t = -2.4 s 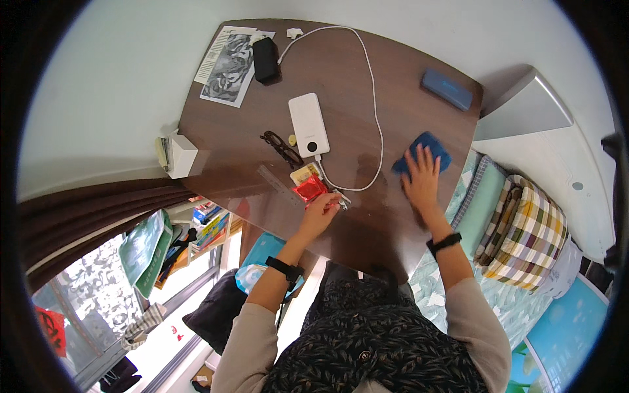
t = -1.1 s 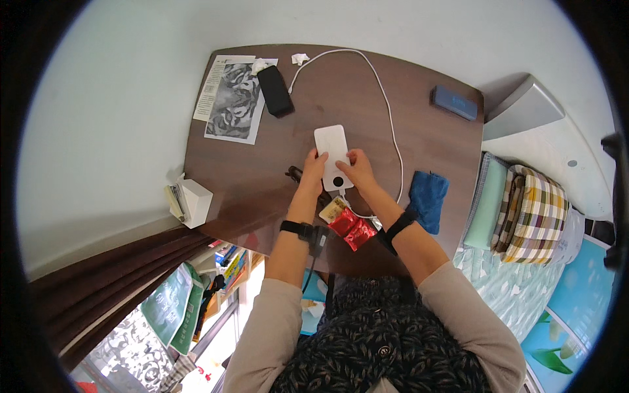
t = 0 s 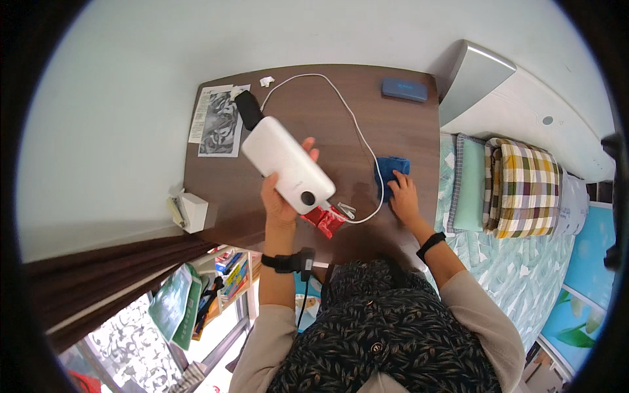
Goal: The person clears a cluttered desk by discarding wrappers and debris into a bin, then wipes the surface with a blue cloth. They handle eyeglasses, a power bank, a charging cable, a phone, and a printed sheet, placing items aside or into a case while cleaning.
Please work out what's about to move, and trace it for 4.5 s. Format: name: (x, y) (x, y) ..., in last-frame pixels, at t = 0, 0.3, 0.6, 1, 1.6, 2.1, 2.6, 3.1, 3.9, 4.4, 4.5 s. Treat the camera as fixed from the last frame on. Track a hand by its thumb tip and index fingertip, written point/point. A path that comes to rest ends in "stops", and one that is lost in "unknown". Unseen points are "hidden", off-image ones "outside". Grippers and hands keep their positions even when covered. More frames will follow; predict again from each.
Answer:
white power bank: (288, 164) (344, 177) (379, 149) (364, 170) (353, 203) (361, 197) (370, 191) (333, 177) (199, 230) (319, 217) (332, 229)
blue cloth: (391, 175) (427, 172) (389, 195) (376, 216) (381, 211) (378, 199) (380, 176) (403, 166) (398, 188) stops
white charging cable: (357, 126) (374, 145) (358, 103) (382, 148) (395, 183) (418, 193) (427, 207) (415, 226) (366, 199) (291, 201) (302, 197)
left hand: (275, 173)/(292, 142) (298, 167)/(348, 148) (349, 177)/(366, 160) (333, 187)/(360, 168) (340, 181)/(360, 169) (349, 176)/(374, 167) (360, 172)/(371, 160) (338, 167)/(314, 148) (157, 224)/(173, 175) (323, 235)/(288, 180) (335, 249)/(299, 187)
right hand: (391, 195)/(390, 181) (426, 171)/(431, 160) (380, 237)/(369, 204) (368, 245)/(359, 219) (382, 222)/(382, 181) (379, 227)/(377, 188) (384, 178)/(380, 165) (415, 168)/(412, 158) (355, 201)/(357, 193) (304, 206)/(299, 187) (309, 187)/(312, 176)

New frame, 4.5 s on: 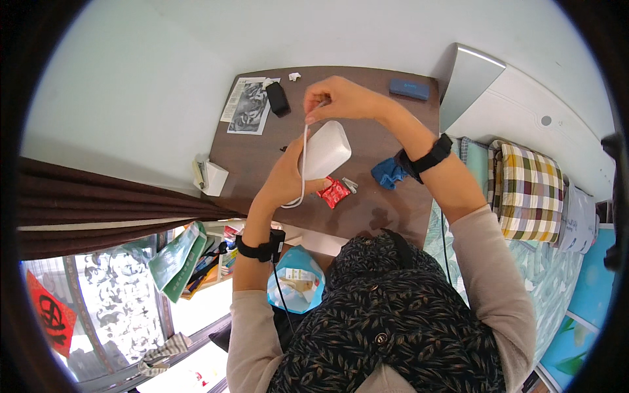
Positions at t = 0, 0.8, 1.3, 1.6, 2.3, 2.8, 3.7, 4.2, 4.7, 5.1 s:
white power bank: (323, 151) (341, 164) (320, 123) (294, 128) (299, 133) (332, 139) (374, 106) (382, 85) (408, 85) (403, 85)
white charging cable: (306, 133) (338, 123) (369, 144) (346, 182) (360, 134) (377, 160) (370, 193) stops
blue eyeglass case: (409, 89) (409, 89) (409, 89) (409, 89) (409, 89) (409, 89) (409, 89) (417, 100) (426, 85) (403, 78)
left hand: (327, 183)/(306, 132) (342, 179)/(344, 141) (330, 142)/(306, 116) (293, 109)/(291, 113) (308, 122)/(302, 123) (344, 150)/(327, 120) (369, 115)/(377, 90) (376, 97)/(383, 75) (404, 99)/(407, 76) (377, 103)/(371, 87)
right hand: (311, 119)/(314, 115) (343, 124)/(356, 117) (381, 110)/(388, 124) (339, 170)/(343, 161) (353, 146)/(355, 160) (394, 161)/(397, 173) (390, 101)/(388, 106) (418, 112)/(429, 100) (430, 101)/(438, 84) (409, 95)/(415, 73)

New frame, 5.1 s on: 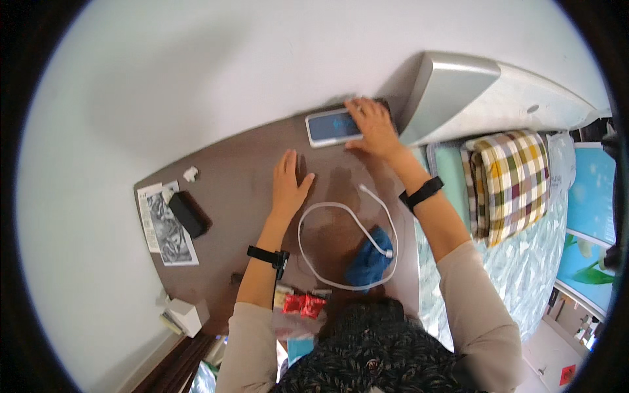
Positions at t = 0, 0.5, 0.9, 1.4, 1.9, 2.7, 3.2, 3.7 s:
white charging cable: (339, 251) (341, 235) (320, 261) (312, 272) (298, 273) (258, 264) (281, 277) (303, 276)
left hand: (311, 176)/(294, 152) (317, 240)/(299, 223) (320, 267)/(327, 256) (324, 323)/(334, 313) (291, 364)/(286, 344) (287, 361)/(267, 329) (273, 382)/(257, 342) (291, 390)/(323, 389)
right hand: (352, 144)/(351, 107) (371, 233)/(372, 225) (368, 282)/(369, 274) (351, 313)/(350, 305) (328, 327)/(325, 320) (327, 353)/(326, 344) (323, 352)/(327, 340) (335, 343)/(334, 331)

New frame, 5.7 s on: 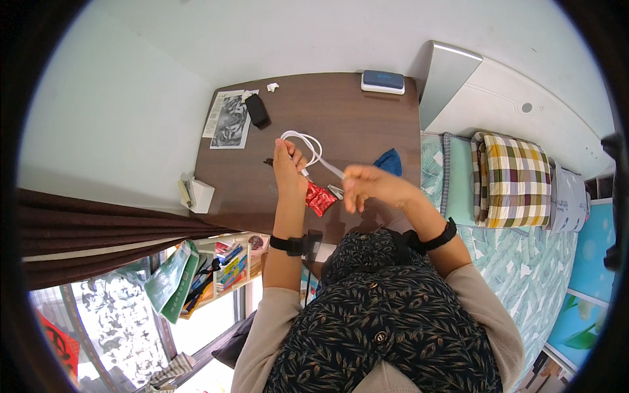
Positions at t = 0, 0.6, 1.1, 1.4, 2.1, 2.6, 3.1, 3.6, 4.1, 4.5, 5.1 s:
white charging cable: (306, 150) (323, 144) (334, 147) (337, 147) (351, 155) (364, 141) (364, 127) (358, 139) (359, 146) stops
left hand: (277, 139)/(290, 146) (299, 142)/(313, 149) (310, 144)/(325, 150) (317, 143)/(328, 152) (333, 144)/(342, 155) (350, 143)/(346, 142) (344, 144)/(342, 143) (345, 135)/(352, 134) (347, 139)/(350, 137) (346, 140)/(348, 142) (351, 143)/(352, 141)
right hand: (346, 178)/(339, 173) (345, 146)/(336, 149) (338, 161)/(337, 160) (342, 160)/(342, 155) (362, 155)/(356, 158) (374, 145)/(367, 146) (377, 135)/(370, 133) (369, 139)/(361, 139) (364, 134)/(356, 132) (357, 138)/(354, 138) (361, 140)/(361, 132)

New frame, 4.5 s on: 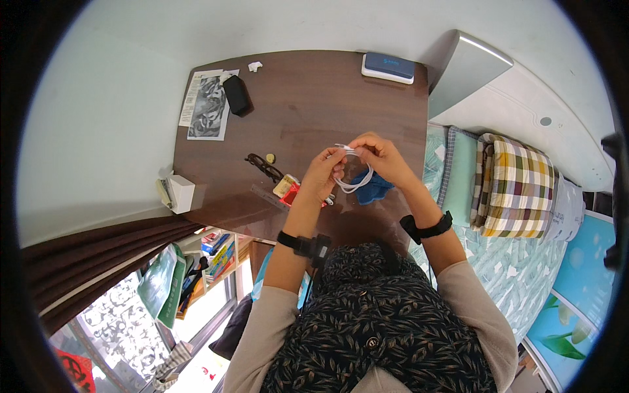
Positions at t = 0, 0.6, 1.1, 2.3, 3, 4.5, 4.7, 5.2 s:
blue cloth: (372, 186) (372, 186) (372, 186) (355, 158) (321, 135) (291, 124) (292, 127) (301, 137)
white charging cable: (354, 168) (354, 161) (353, 160) (389, 99) stops
black eyeglass case: (237, 95) (237, 95) (237, 95) (237, 95) (238, 93) (344, 77) (371, 70) (299, 112)
left hand: (340, 149)/(342, 150) (346, 153)/(348, 148) (343, 149)/(346, 142) (228, 177)/(230, 171) (258, 107)/(233, 99) (306, 138)/(304, 115) (304, 138)/(302, 116) (290, 130)/(288, 103)
right hand: (355, 152)/(351, 150) (358, 151)/(359, 142) (366, 149)/(358, 147) (371, 170)/(363, 152) (344, 149)/(336, 128) (367, 74)/(364, 74) (391, 70)/(389, 73) (318, 109)/(318, 103)

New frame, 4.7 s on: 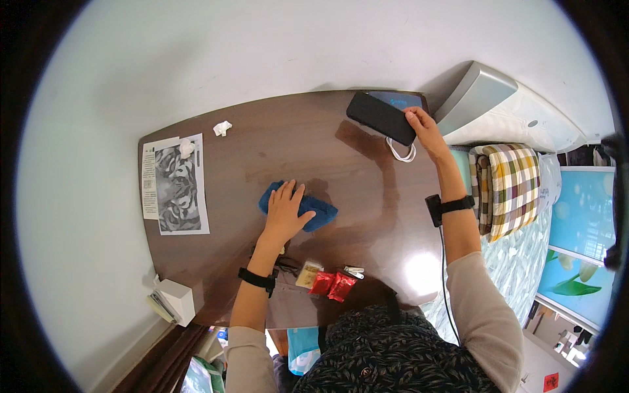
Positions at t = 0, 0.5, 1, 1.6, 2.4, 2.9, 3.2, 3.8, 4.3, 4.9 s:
blue cloth: (299, 206) (313, 217) (317, 133) (272, 171) (305, 190) (326, 202) (327, 200) (300, 182) (299, 186) (300, 241)
black eyeglass case: (381, 118) (308, 189) (255, 196) (266, 196) (262, 192) (329, 123) (332, 110) (324, 111) stops
crumpled white tissue: (222, 129) (222, 129) (222, 129) (222, 129) (222, 129) (222, 129) (222, 129) (188, 154) (188, 180) (306, 348)
crumpled white tissue: (187, 148) (187, 148) (187, 148) (187, 148) (187, 148) (187, 148) (187, 148) (185, 146) (186, 175) (296, 350)
left hand: (313, 213)/(301, 185) (295, 209)/(284, 176) (260, 216)/(235, 197) (259, 215)/(246, 189) (252, 210)/(241, 180) (317, 139)/(313, 110) (322, 128)/(317, 98) (195, 160)/(184, 148) (195, 179)/(186, 170) (296, 343)/(290, 340)
right hand: (405, 115)/(399, 117) (327, 179)/(322, 168) (331, 159)/(332, 138) (281, 180)/(269, 168) (288, 192)/(277, 179) (329, 216)/(314, 203) (329, 217)/(313, 205) (307, 195)/(293, 182) (306, 191)/(292, 181) (317, 233)/(305, 222)

